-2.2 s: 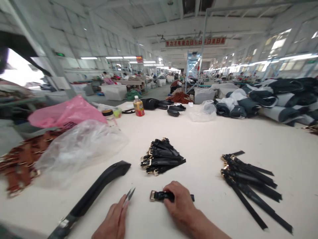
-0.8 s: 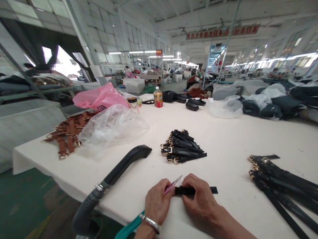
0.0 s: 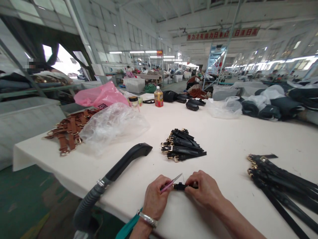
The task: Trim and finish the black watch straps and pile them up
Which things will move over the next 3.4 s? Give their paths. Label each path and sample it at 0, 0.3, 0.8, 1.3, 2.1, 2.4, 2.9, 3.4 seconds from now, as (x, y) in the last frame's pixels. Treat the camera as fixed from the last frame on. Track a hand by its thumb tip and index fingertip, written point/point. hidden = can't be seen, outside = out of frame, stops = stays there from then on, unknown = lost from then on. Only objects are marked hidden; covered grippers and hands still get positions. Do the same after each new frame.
pink-handled thread snips: (170, 184) (172, 186) (172, 205) (178, 206) (179, 206) (178, 206) (161, 203) (167, 201)
black strap with gold buckle: (190, 187) (189, 191) (189, 197) (189, 197) (188, 199) (188, 198) (189, 201) (189, 198)
left hand: (171, 185)/(173, 189) (172, 189)/(176, 188) (171, 209)/(173, 203) (174, 210)/(177, 200) (176, 210)/(179, 206) (176, 211)/(179, 214) (159, 208)/(164, 201) (163, 204)/(170, 199)
right hand: (190, 189)/(187, 189) (188, 196)/(186, 194) (186, 191)/(186, 198) (184, 192)/(186, 197) (184, 192)/(186, 199) (183, 193)/(185, 199) (188, 195)/(188, 196) (183, 195)/(182, 200)

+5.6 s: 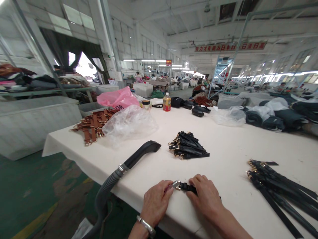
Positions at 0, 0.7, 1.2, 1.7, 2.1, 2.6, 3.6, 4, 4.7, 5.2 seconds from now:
pink-handled thread snips: (171, 187) (171, 181) (172, 183) (173, 181) (166, 177) (168, 177) (175, 184) stops
black strap with gold buckle: (196, 190) (189, 192) (191, 194) (191, 195) (254, 185) (267, 191) stops
black strap with gold buckle: hidden hidden hidden hidden hidden (194, 156) (197, 193) (199, 195) stops
left hand: (172, 189)/(175, 186) (175, 186)/(174, 191) (176, 187)/(173, 193) (178, 182)/(175, 190) (172, 175)/(172, 184) (173, 177)/(172, 186) (178, 186)/(180, 188) (179, 188)/(179, 194) stops
right hand: (192, 192)/(190, 187) (185, 198)/(185, 191) (183, 198)/(179, 192) (180, 196)/(178, 191) (241, 179)/(240, 172) (190, 160)/(188, 154) (188, 195)/(186, 192) (194, 200)/(191, 193) (189, 197)/(185, 195) (187, 195)/(184, 198)

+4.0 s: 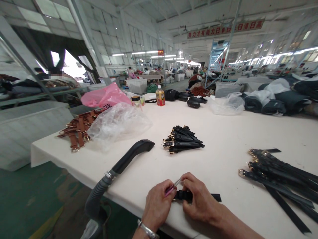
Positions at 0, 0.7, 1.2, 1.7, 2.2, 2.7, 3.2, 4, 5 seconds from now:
pink-handled thread snips: (172, 188) (171, 187) (171, 187) (161, 195) (165, 202) (167, 201) (166, 202) (159, 196) (166, 200)
black strap with gold buckle: (196, 197) (194, 197) (193, 197) (193, 195) (192, 197) (192, 197) (189, 197) (192, 196) (192, 200)
left hand: (174, 190)/(174, 197) (172, 189)/(172, 196) (172, 189)/(172, 196) (167, 195)/(170, 192) (166, 203)/(170, 202) (166, 202)/(171, 205) (166, 203)/(171, 203) (162, 197)/(165, 188) (169, 203)/(170, 204)
right hand: (191, 202)/(186, 196) (185, 199)/(180, 197) (183, 197)/(180, 201) (183, 192)/(183, 196) (180, 192)/(181, 196) (177, 195)/(178, 199) (184, 184)/(186, 191) (187, 197)/(185, 195) (183, 203)/(183, 201)

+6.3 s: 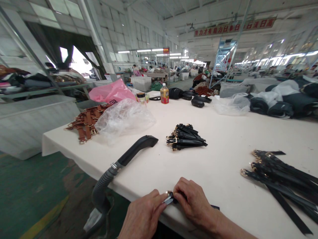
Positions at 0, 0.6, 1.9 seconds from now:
pink-handled thread snips: (166, 201) (164, 197) (166, 182)
black strap with gold buckle: (191, 202) (188, 202) (191, 191)
left hand: (165, 203)/(169, 205) (162, 199)/(167, 198) (175, 185)/(173, 189)
right hand: (175, 194)/(177, 199) (185, 181)/(189, 193) (193, 198)/(191, 194)

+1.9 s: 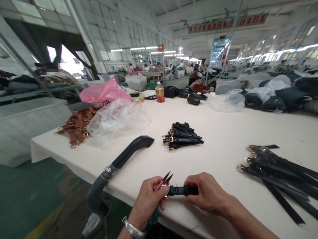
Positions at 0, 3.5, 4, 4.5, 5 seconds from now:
pink-handled thread snips: (162, 183) hidden hidden (158, 176) (172, 189)
black strap with gold buckle: (188, 191) (273, 164) hidden hidden hidden
black strap with gold buckle: hidden hidden (180, 143) (183, 157) (194, 192)
right hand: (190, 198)/(188, 194) (262, 165)/(255, 148) (195, 148)/(189, 138) (182, 162)/(177, 157) (188, 197)/(184, 192)

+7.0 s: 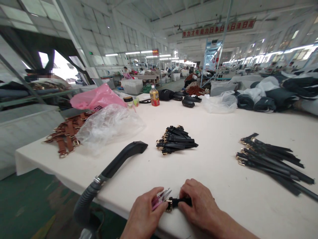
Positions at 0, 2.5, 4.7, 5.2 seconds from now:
pink-handled thread snips: (161, 199) (160, 215) (163, 208) (170, 212)
black strap with gold buckle: (187, 202) (182, 206) (186, 215) (190, 212)
left hand: (165, 201)/(164, 192) (156, 222)/(161, 215) (164, 213)/(166, 203) (172, 221)/(172, 215)
right hand: (185, 204)/(183, 201) (175, 201)/(177, 207) (194, 231)/(188, 223) (187, 221)/(186, 213)

